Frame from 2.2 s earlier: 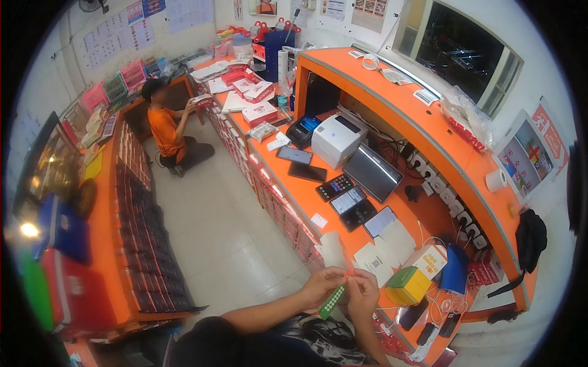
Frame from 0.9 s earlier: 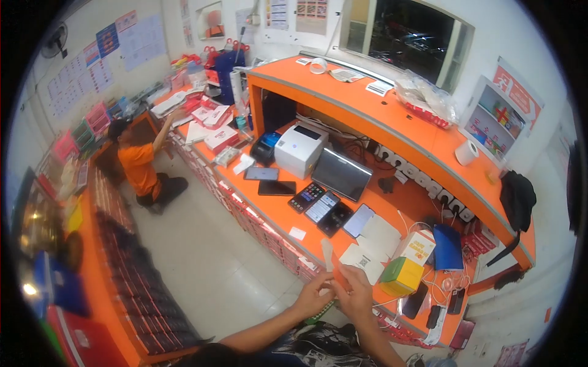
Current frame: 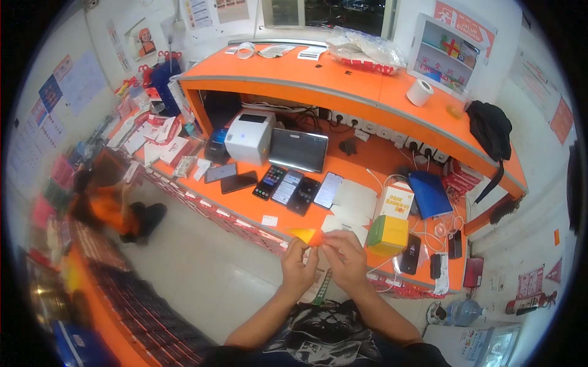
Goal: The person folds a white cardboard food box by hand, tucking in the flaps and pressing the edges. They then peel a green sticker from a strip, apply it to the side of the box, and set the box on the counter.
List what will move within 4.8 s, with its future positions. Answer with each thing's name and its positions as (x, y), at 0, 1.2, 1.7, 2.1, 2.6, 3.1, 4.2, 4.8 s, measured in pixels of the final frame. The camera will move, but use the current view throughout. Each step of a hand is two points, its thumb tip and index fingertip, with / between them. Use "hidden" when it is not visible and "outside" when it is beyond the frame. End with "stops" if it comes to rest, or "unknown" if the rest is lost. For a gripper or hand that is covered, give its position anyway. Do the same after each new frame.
printed white cardboard food box: (314, 259) (317, 264) (323, 262) (321, 262) (322, 259) (314, 270) (360, 276) (432, 327)
left hand: (315, 248)/(311, 247) (308, 232)/(309, 224) (316, 240)/(316, 242) (319, 240)/(318, 235) (319, 241)/(318, 239) (312, 250)/(312, 247) (366, 250)/(364, 243) (432, 323)/(434, 315)
right hand: (326, 247)/(327, 241) (330, 243)/(333, 239) (333, 234)/(335, 229) (330, 237)/(332, 233) (332, 240)/(332, 236) (326, 254)/(327, 248) (375, 260)/(377, 256) (438, 331)/(448, 328)

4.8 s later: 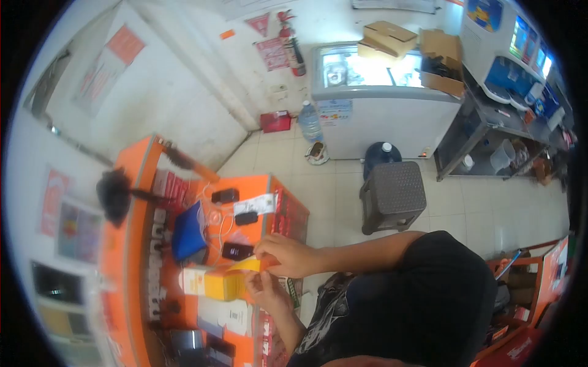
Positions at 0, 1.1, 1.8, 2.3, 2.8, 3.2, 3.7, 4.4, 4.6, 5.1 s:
printed white cardboard food box: (265, 273) (356, 189) (307, 231) (258, 213) (240, 221) (258, 212) (285, 225) (321, 230) (337, 234) (343, 236)
left hand: (262, 273)/(255, 271) (374, 218)/(371, 207) (321, 219)/(322, 218) (285, 220)/(284, 219) (266, 214)/(265, 215) (277, 199)/(274, 200) (299, 212)/(300, 213) (330, 208)/(328, 208) (335, 209)/(333, 208) (339, 207)/(335, 209)
right hand: (267, 265)/(261, 257) (380, 184)/(375, 188) (333, 213)/(332, 213) (289, 209)/(289, 208) (261, 201)/(262, 201) (272, 189)/(272, 190) (297, 202)/(295, 201) (323, 200)/(322, 201) (331, 202)/(329, 201) (335, 202)/(333, 202)

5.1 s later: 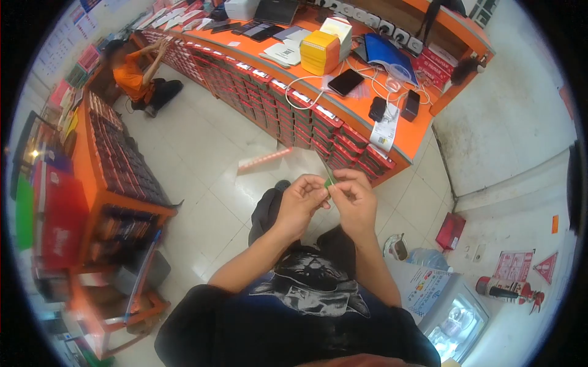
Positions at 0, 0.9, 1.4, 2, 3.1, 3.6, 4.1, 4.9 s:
printed white cardboard food box: (285, 167) (270, 168) (264, 179) (260, 181) (289, 183) (269, 177) (274, 192) (273, 186)
left hand: (324, 189)/(324, 185) (316, 191)/(318, 185) (313, 190)/(314, 186) (309, 192)/(309, 187) (309, 203)/(308, 189) (305, 188)/(306, 181) (309, 192)/(313, 186) (313, 191)/(312, 184)
right hand: (333, 189)/(335, 187) (322, 192)/(324, 191) (322, 194)/(322, 190) (318, 193)/(319, 191) (313, 203)/(315, 183) (308, 199)/(307, 182) (318, 185)/(319, 181) (323, 182)/(324, 179)

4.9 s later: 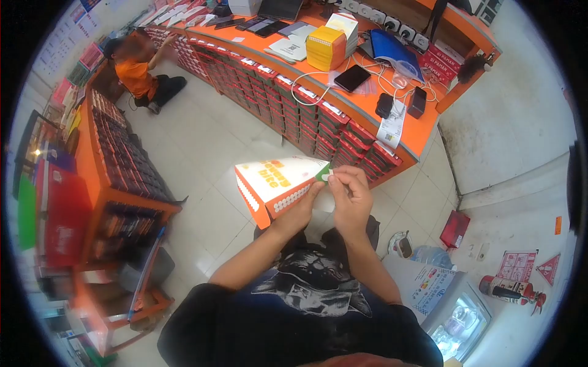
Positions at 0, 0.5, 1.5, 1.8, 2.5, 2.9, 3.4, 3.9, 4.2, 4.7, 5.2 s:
printed white cardboard food box: (280, 183) (281, 184) (277, 192) (279, 185) (280, 192) (279, 184) (276, 180) (279, 167) (279, 173) (276, 203) (278, 192)
left hand: (321, 188)/(320, 181) (316, 190)/(318, 179) (298, 198)/(298, 173) (308, 190)/(305, 177) (313, 190)/(312, 180) (314, 188)/(313, 185) (311, 186)/(310, 181) (310, 180)/(310, 163) (304, 183)/(309, 165) (311, 198)/(309, 182) (309, 192)/(312, 179)
right hand: (331, 179)/(333, 176) (332, 180)/(334, 178) (326, 186)/(331, 184) (326, 186)/(331, 185) (331, 182)/(335, 182) (331, 183)/(335, 183) (330, 185)/(334, 185) (326, 188)/(331, 186) (325, 188)/(330, 186) (326, 185)/(328, 180) (322, 187)/(322, 186)

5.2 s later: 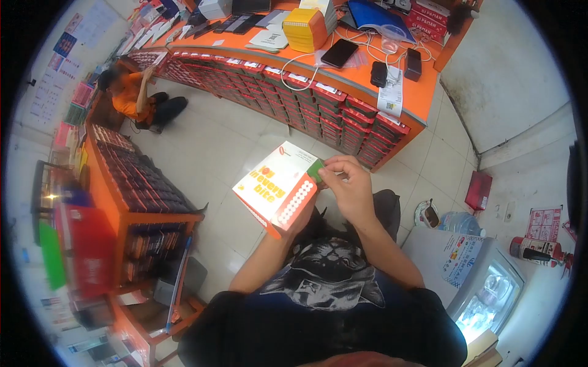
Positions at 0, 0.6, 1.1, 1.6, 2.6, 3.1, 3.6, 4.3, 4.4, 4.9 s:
printed white cardboard food box: (279, 185) (273, 180) (272, 176) (278, 178) (275, 195) (278, 185) (284, 175) (304, 176) (307, 189) (309, 193)
left hand: (309, 180)/(311, 166) (309, 180)/(306, 169) (305, 176)/(306, 162) (303, 174)/(308, 165) (303, 183)/(292, 160) (314, 188)/(303, 166) (319, 188)/(313, 178) (295, 159)/(302, 156) (303, 161)/(301, 157) (311, 172)/(313, 167)
right hand: (324, 172)/(324, 171) (321, 175)/(323, 172) (323, 177)/(324, 174) (333, 170)/(336, 168) (324, 177)/(326, 174) (321, 180)/(323, 177) (304, 198)/(299, 169) (321, 172)/(317, 161) stops

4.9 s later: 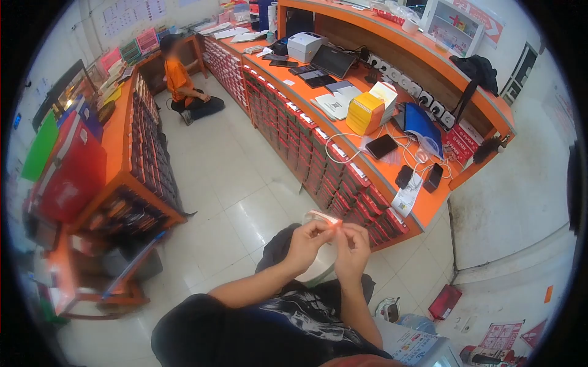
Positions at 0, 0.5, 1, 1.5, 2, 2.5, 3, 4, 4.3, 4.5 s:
printed white cardboard food box: (321, 248) (321, 251) (321, 253) (312, 247) (308, 249) (315, 245) (328, 254) (319, 262) (314, 252) (313, 252)
left hand: (329, 232)/(331, 229) (328, 233)/(333, 228) (329, 234)/(331, 230) (323, 231)/(326, 226) (322, 233)/(326, 225) (329, 234)/(332, 227) (305, 212)/(306, 204) (322, 235)/(328, 234) (316, 235)/(322, 229) (313, 248)/(318, 234)
right hand: (340, 232)/(341, 228) (341, 233)/(340, 232) (343, 232)/(342, 231) (335, 235)/(335, 233) (331, 241)/(333, 236) (333, 239)/(336, 238) (360, 234)/(365, 230) (344, 236)/(338, 237) (332, 249)/(327, 249) (332, 249)/(327, 247)

